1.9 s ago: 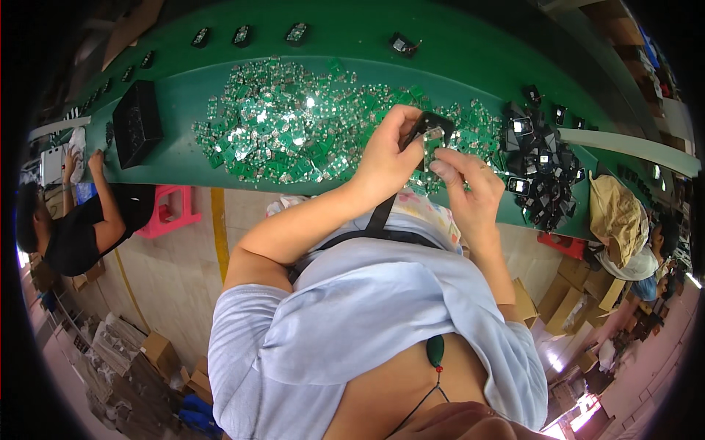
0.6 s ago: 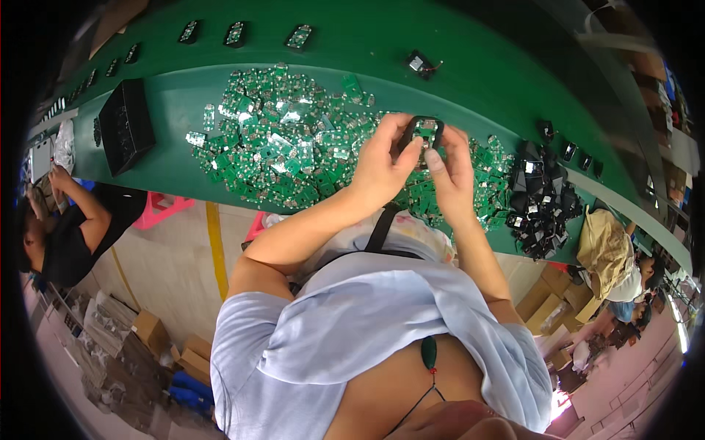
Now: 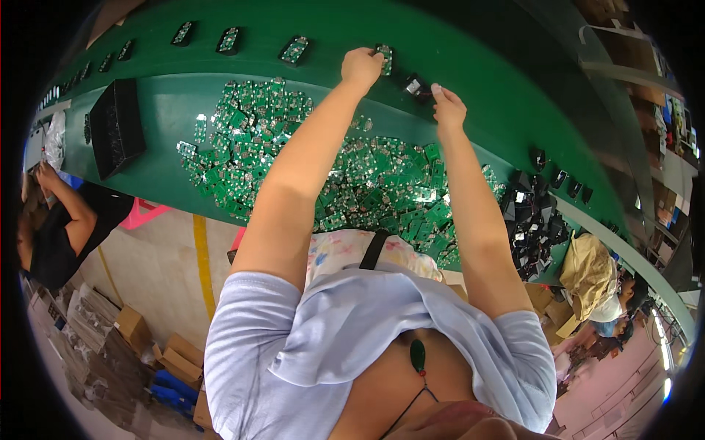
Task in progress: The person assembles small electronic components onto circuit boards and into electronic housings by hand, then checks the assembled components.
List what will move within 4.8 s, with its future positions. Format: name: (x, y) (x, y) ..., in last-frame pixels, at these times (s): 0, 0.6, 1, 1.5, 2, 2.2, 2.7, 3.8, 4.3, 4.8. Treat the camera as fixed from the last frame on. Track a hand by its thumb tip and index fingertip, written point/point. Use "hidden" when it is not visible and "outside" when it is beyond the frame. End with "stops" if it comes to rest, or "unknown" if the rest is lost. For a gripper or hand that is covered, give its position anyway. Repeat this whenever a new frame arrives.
black housing with circuit board: (383, 59) (357, 73) stops
black plastic housing: (418, 87) (419, 151) (407, 173) (417, 204) (427, 222) (427, 232) (425, 244) (428, 284) (428, 294) (425, 281)
small green circuit board: hidden hidden (433, 164) (455, 209) (455, 220) (442, 221) (442, 236) (450, 270) stops
left hand: (379, 56)/(369, 53) (418, 151)/(412, 142) (401, 164)/(399, 159) (409, 194)/(405, 182) (422, 209)/(420, 196) (435, 219)/(431, 202) (438, 236)/(439, 217) (439, 270)/(460, 253) (439, 276)/(460, 260) (435, 271)/(455, 253)
right hand: (436, 84)/(435, 91) (437, 169)/(439, 159) (433, 172)/(441, 169) (467, 214)/(468, 196) (467, 227)/(470, 212) (455, 234)/(462, 220) (448, 245)/(451, 238) (454, 279)/(460, 285) (452, 283)/(456, 285) (448, 286)/(454, 281)

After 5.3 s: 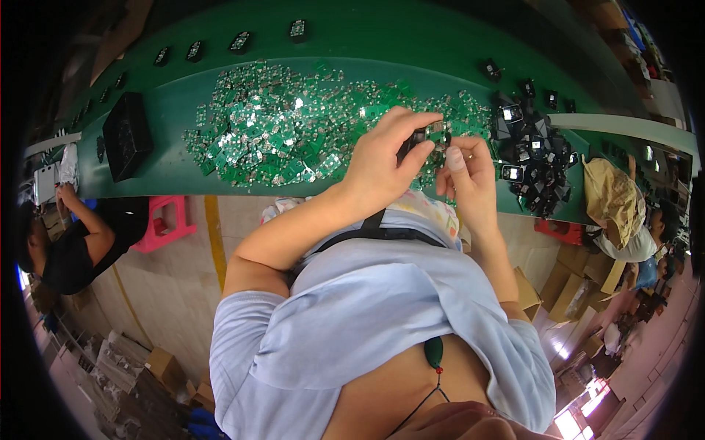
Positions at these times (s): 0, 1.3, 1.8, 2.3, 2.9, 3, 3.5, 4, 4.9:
black plastic housing: (413, 144) (427, 135) (424, 127) (434, 113) (427, 71) (421, 59) (390, 47) (362, 38) (362, 38)
small green circuit board: (438, 141) (422, 154) (423, 138) (435, 109) (427, 70) (422, 59) (390, 46) (362, 37) (362, 37)
black plastic housing: (491, 69) (491, 69) (491, 69) (491, 69) (491, 69) (491, 69) (475, 30) (448, 63) (438, 121)
left hand: (427, 146)/(438, 116) (421, 146)/(426, 125) (418, 138)/(420, 121) (423, 129)/(417, 111) (420, 81)/(415, 82) (417, 63)/(409, 65) (411, 51)/(395, 32) (411, 99)/(404, 96) (410, 129)/(404, 117)
right hand: (449, 146)/(450, 144) (434, 174)/(443, 152) (436, 158)/(431, 146) (438, 137)/(437, 123) (427, 88)/(433, 74) (454, 71)/(462, 67) (476, 67)/(475, 70) (444, 112)/(449, 95) (448, 123)/(450, 111)

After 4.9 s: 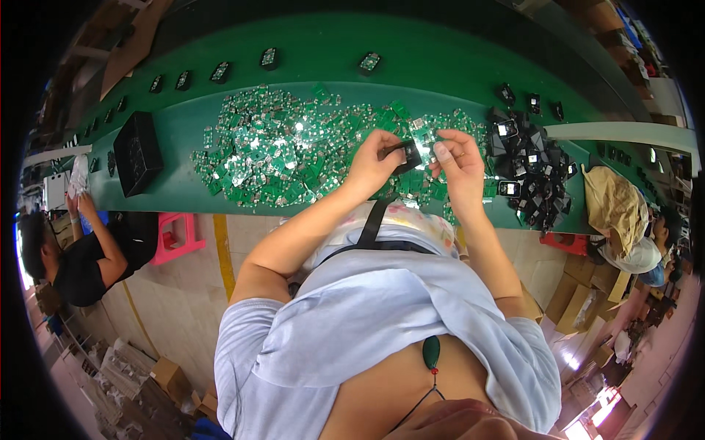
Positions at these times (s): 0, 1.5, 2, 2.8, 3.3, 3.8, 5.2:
black plastic housing: (403, 155) (401, 159) (395, 168) (401, 172) (402, 172) (389, 159) (418, 169)
small green circuit board: (424, 141) (428, 164) (426, 163) (420, 164) (419, 164) (415, 150) (406, 186)
left hand: (403, 151)/(398, 140) (421, 167)/(423, 162) (414, 167)/(418, 152) (414, 173)/(421, 149) (415, 175)/(420, 152) (412, 160)/(413, 137) (416, 169)/(417, 160)
right hand: (438, 145)/(440, 132) (435, 174)/(439, 171) (433, 179)/(437, 174) (435, 186)/(432, 179) (438, 188)/(435, 182) (438, 168)/(445, 143) (421, 199)/(423, 181)

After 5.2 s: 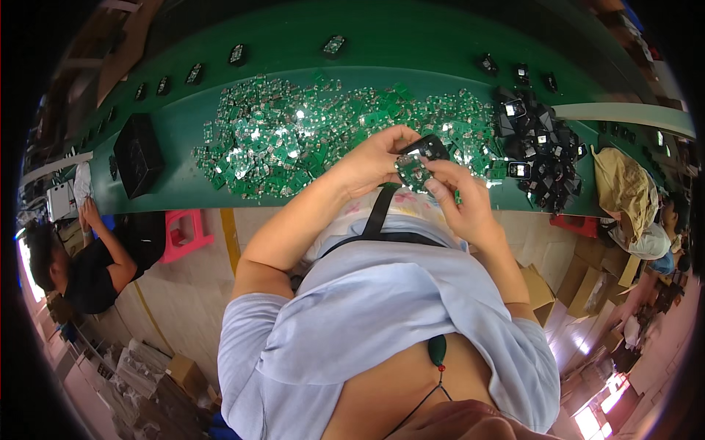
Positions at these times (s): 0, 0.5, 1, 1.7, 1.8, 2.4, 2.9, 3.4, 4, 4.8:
black plastic housing: (425, 152) (423, 133) (422, 119) (411, 85) (421, 83) (399, 49) (378, 41) stops
small green circuit board: (413, 169) (418, 149) (424, 116) (412, 83) (422, 81) (400, 48) (378, 40) stops
black plastic housing: (488, 64) (488, 64) (488, 64) (488, 64) (488, 64) (477, 62) (415, 95) (389, 132) (401, 129) (409, 154)
small green circuit board: hidden hidden hidden hidden hidden hidden hidden (454, 101) (432, 130) (424, 139)
left hand: (422, 151)/(423, 142) (417, 139)/(415, 123) (420, 138)/(410, 114) (412, 100)/(406, 89) (417, 93)/(414, 85) (399, 49)/(382, 41) (415, 110)/(412, 96) (381, 130)/(379, 116) (400, 129)/(404, 129) (417, 140)/(416, 136)
right hand: (429, 183)/(430, 164) (428, 167)/(428, 157) (431, 134)/(434, 128) (421, 110)/(429, 95) (424, 105)/(430, 92) (476, 62)/(477, 56) (432, 122)/(425, 112) (451, 113)/(451, 102) (444, 135)/(441, 125) (436, 153)/(435, 141)

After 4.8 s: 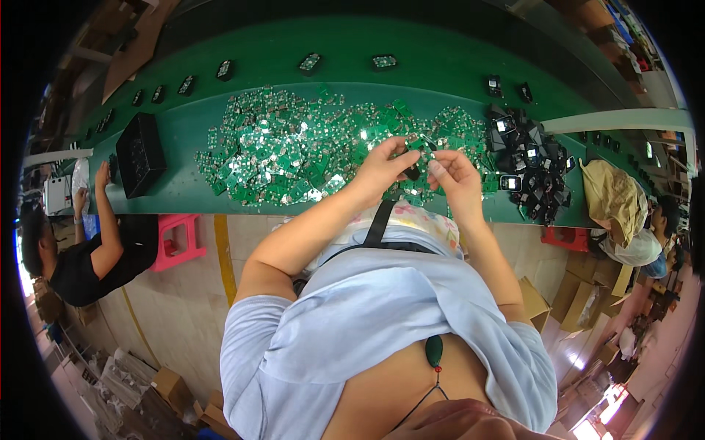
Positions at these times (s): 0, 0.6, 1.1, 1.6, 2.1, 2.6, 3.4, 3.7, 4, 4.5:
black plastic housing: (410, 161) (406, 159) (407, 157) (400, 156) (407, 156) (405, 156) (406, 154) (407, 156) (411, 156) (426, 151)
small green circuit board: (422, 151) (434, 150) (432, 149) (427, 145) (425, 143) (424, 143) (428, 139) (423, 142) (430, 156) (425, 167)
left hand: (415, 151)/(414, 149) (422, 156)/(428, 141) (425, 156)/(427, 148) (419, 157)/(421, 139) (419, 157)/(422, 133) (421, 157)/(424, 133) (418, 154)/(422, 130) (408, 148)/(409, 121) (407, 142)/(416, 141) (426, 160)/(429, 151)
right hand: (433, 163)/(432, 153) (441, 160)/(444, 154) (439, 163)/(443, 158) (439, 167)/(444, 162) (437, 167)/(439, 161) (436, 168)/(436, 155) (429, 148)/(424, 138) (437, 154)/(440, 139) (447, 168)/(453, 153) (429, 186)/(432, 169)

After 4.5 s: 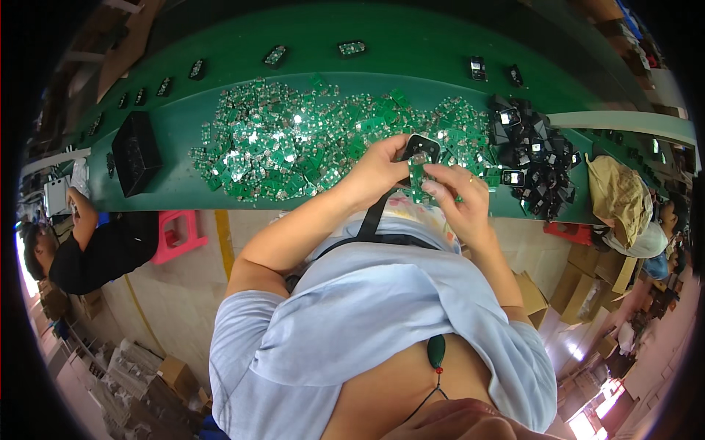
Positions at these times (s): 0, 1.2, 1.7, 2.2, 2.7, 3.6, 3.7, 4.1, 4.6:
black plastic housing: (421, 152) (421, 109) (398, 52) (383, 40) stops
small green circuit board: (419, 172) (422, 107) (399, 52) (383, 39) stops
black plastic housing: (477, 68) (477, 68) (470, 73) (419, 114) (394, 129) (391, 141) (395, 138) (412, 138) (415, 141)
small green circuit board: hidden hidden hidden hidden hidden hidden hidden (448, 120) (436, 156)
left hand: (423, 158)/(427, 148) (416, 116)/(415, 106) (397, 54)/(388, 49) (418, 115)/(414, 101) (391, 128)/(388, 120) (386, 138)/(387, 131) (388, 134)/(390, 130) (406, 131)/(411, 123) (409, 135)/(416, 131)
right hand: (425, 186)/(428, 169) (424, 126)/(430, 109) (469, 79)/(481, 82) (435, 114)/(433, 108) (454, 116)/(445, 96) (452, 116)/(442, 98) (456, 119)/(449, 105) (445, 125)/(438, 120) (435, 161)/(434, 153)

